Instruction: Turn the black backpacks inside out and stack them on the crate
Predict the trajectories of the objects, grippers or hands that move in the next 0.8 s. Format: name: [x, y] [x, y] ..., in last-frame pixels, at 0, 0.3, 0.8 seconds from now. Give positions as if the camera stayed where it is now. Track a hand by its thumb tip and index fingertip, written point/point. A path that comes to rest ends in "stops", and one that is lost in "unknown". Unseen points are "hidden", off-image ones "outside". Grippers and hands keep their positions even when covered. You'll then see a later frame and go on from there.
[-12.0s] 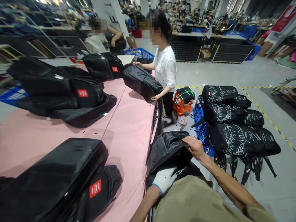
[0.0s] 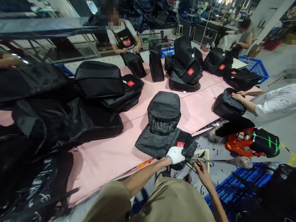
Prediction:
black backpack with red inner label and white print: [166, 146] [180, 139] [186, 142]
left hand: [189, 151]/[186, 150] [181, 142]/[180, 138] [169, 140]/[167, 138]
right hand: [196, 163]/[195, 160] [198, 149]/[199, 143] [208, 148]/[206, 152]

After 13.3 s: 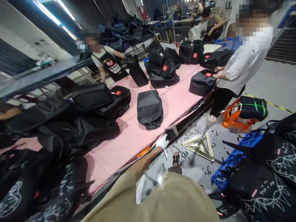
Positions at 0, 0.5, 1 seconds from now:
black backpack with dark grey lining: [150, 109] [145, 104] [157, 128]
left hand: [168, 140]/[167, 134] [156, 119]/[155, 117] [164, 126]/[162, 129]

